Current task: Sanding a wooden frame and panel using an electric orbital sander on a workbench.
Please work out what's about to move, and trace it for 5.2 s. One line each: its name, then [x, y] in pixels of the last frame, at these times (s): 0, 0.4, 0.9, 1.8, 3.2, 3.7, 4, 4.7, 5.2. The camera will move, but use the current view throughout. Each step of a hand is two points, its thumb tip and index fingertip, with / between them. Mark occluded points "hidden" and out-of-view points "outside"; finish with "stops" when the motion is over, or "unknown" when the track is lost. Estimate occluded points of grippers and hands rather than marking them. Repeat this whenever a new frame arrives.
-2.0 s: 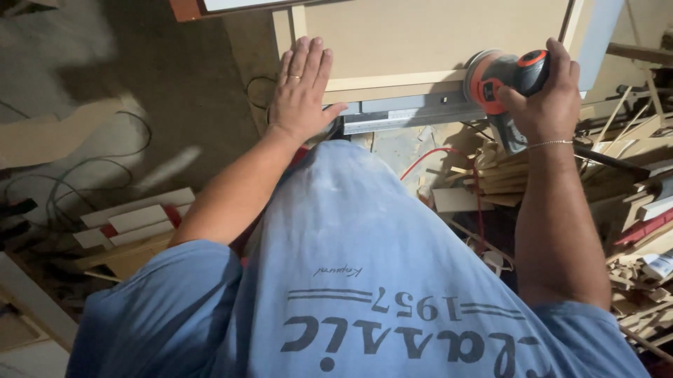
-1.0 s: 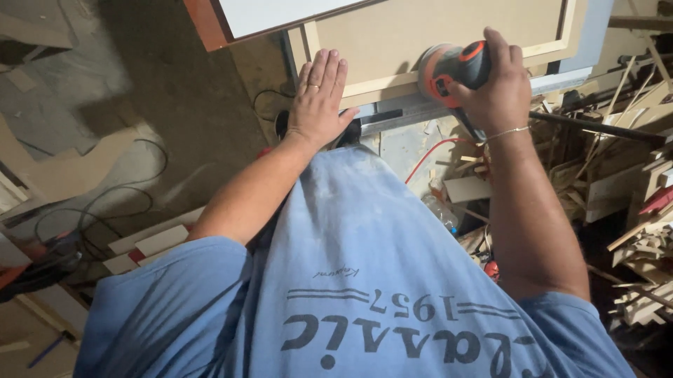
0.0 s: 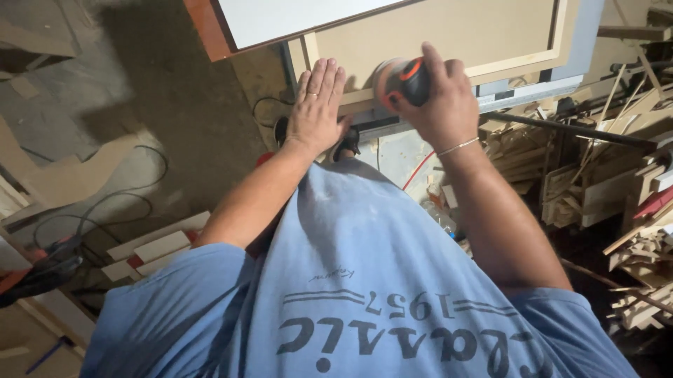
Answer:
orange and grey orbital sander: [403, 84] [466, 71] [516, 63] [499, 74] [430, 83] [536, 74] [549, 70] [482, 75] [435, 82]
right hand: [398, 102]/[426, 46] [466, 79]/[505, 27] [517, 65]/[561, 17] [497, 75]/[544, 31] [425, 101]/[459, 48] [534, 77]/[586, 35] [550, 74]/[593, 32] [478, 84]/[520, 30] [432, 100]/[462, 44]

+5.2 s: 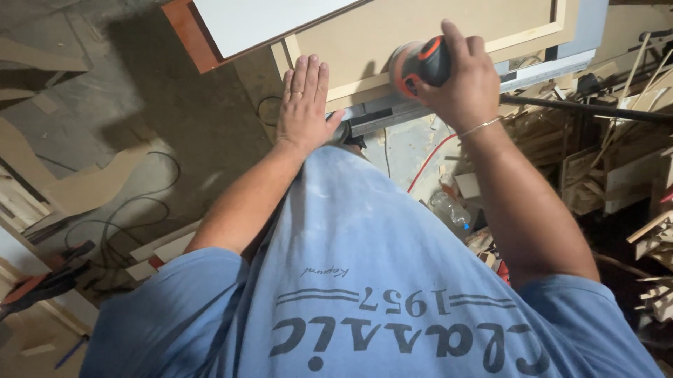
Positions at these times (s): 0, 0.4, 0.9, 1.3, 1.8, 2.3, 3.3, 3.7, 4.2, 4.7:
orange and grey orbital sander: [421, 68] [371, 80] [399, 74] [474, 54] [551, 38] [480, 50] [341, 91] [337, 99] [452, 60] [570, 36]
left hand: [346, 113]/[324, 63] [347, 108]/[325, 62] [336, 114]/[322, 63] [340, 111]/[322, 63] [341, 112]/[324, 64] [340, 113]/[323, 65] [316, 117]/[309, 57] [331, 119]/[318, 63] [337, 121]/[329, 68] [359, 109]/[350, 71]
right hand: [420, 87]/[446, 26] [361, 98]/[381, 42] [390, 94]/[415, 33] [469, 64]/[512, 4] [551, 38]/[583, 11] [479, 59]/[517, 12] [339, 109]/[346, 55] [331, 118]/[339, 63] [444, 77]/[481, 15] [562, 45]/outside

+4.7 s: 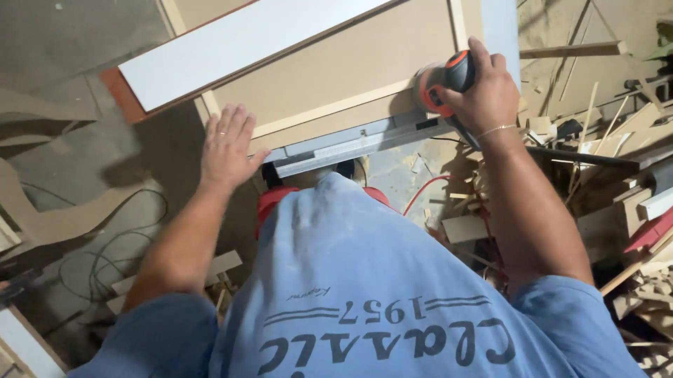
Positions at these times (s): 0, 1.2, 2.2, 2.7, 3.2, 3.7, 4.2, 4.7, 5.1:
orange and grey orbital sander: [447, 84] [412, 79] [466, 59] [472, 36] [473, 50] [481, 50] [475, 46] [476, 22] [472, 46]
long white board: [258, 40] [258, 40] [258, 40] [258, 40] [258, 40] [302, 33] [299, 26] stops
long reddish-brown board: [123, 96] [123, 96] [123, 96] [123, 96] [123, 96] [311, 59] [308, 53] stops
left hand: [268, 150]/[253, 117] [343, 114]/[332, 113] [392, 117]/[398, 82] [396, 113]/[398, 83] [393, 81]/[401, 56] [389, 82]/[391, 41] [388, 85]/[380, 34] stops
right hand: [442, 92]/[472, 38] [406, 99]/[431, 48] [465, 76]/[499, 24] [472, 46]/outside [471, 64]/[504, 12] [480, 61]/[512, 11] [476, 59]/[508, 7] [475, 33]/outside [473, 63]/[502, 6]

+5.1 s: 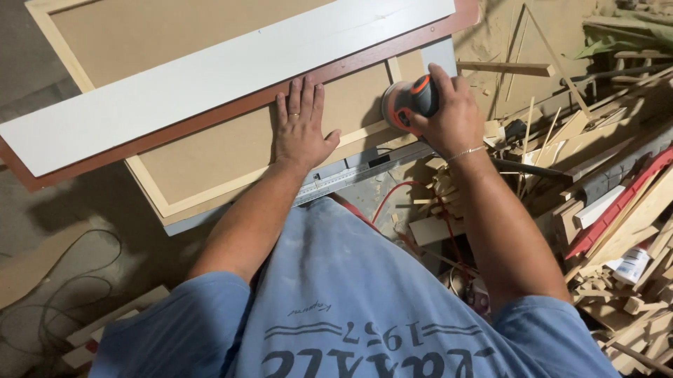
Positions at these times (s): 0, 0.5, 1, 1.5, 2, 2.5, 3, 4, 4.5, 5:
orange and grey orbital sander: [410, 103] [385, 121] [404, 118] [390, 124] [404, 115] [408, 111] [406, 109] [406, 92] [405, 86] [406, 115]
right hand: [413, 119]/[433, 67] [387, 140]/[399, 90] [406, 136]/[428, 85] [391, 141]/[409, 92] [405, 128]/[431, 80] [409, 123]/[437, 73] [408, 119]/[434, 69] [408, 103]/[434, 51] [408, 97]/[430, 44] [410, 132]/[431, 82]

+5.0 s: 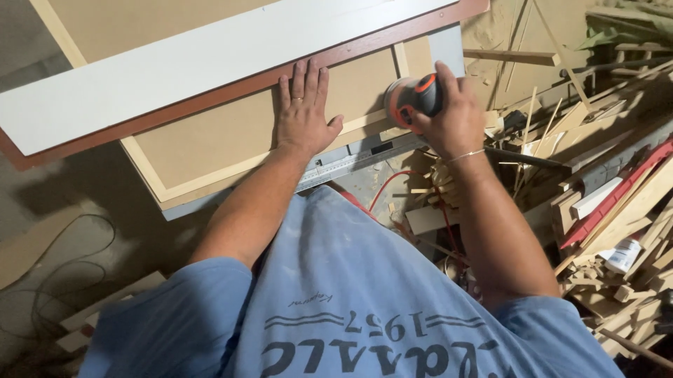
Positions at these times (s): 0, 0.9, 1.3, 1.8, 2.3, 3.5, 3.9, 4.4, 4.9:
orange and grey orbital sander: [413, 100] [400, 122] [412, 119] [377, 132] [420, 100] [406, 112] [385, 124] [411, 114] [397, 114]
right hand: [416, 117]/[440, 65] [393, 139]/[421, 92] [406, 136]/[437, 90] [377, 152]/[389, 107] [421, 114]/[450, 65] [401, 131]/[425, 81] [373, 151]/[391, 98] [395, 138]/[420, 92] [391, 133]/[415, 85]

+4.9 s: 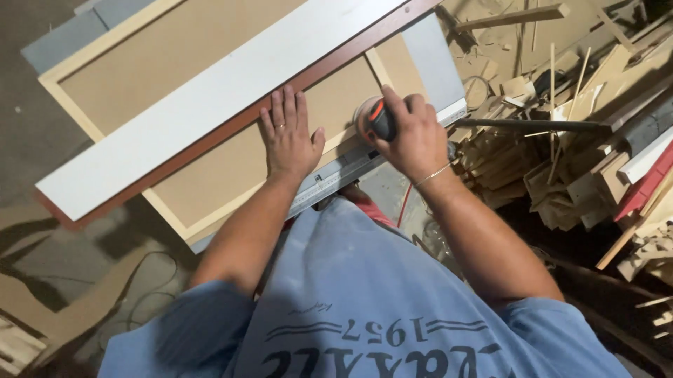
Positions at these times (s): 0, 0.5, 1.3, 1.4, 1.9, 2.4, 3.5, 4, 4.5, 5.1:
orange and grey orbital sander: [375, 121] [379, 119] [345, 134] [332, 143] [290, 169] [359, 126] [308, 161] [383, 110] [378, 88] [326, 145]
left hand: [321, 132]/[299, 94] [322, 132]/[302, 95] [263, 167]/[248, 139] [263, 168]/[247, 139] [262, 168]/[248, 140] [263, 168]/[249, 140] [241, 174]/[230, 149] [272, 172]/[260, 150] [281, 183]/[280, 164] [284, 182]/[279, 163]
right hand: [374, 140]/[386, 89] [379, 135]/[393, 84] [348, 152]/[351, 101] [337, 162]/[336, 112] [300, 192]/[277, 150] [358, 144]/[368, 93] [316, 182]/[305, 135] [387, 125]/[399, 70] [382, 99]/[393, 41] [333, 169]/[327, 119]

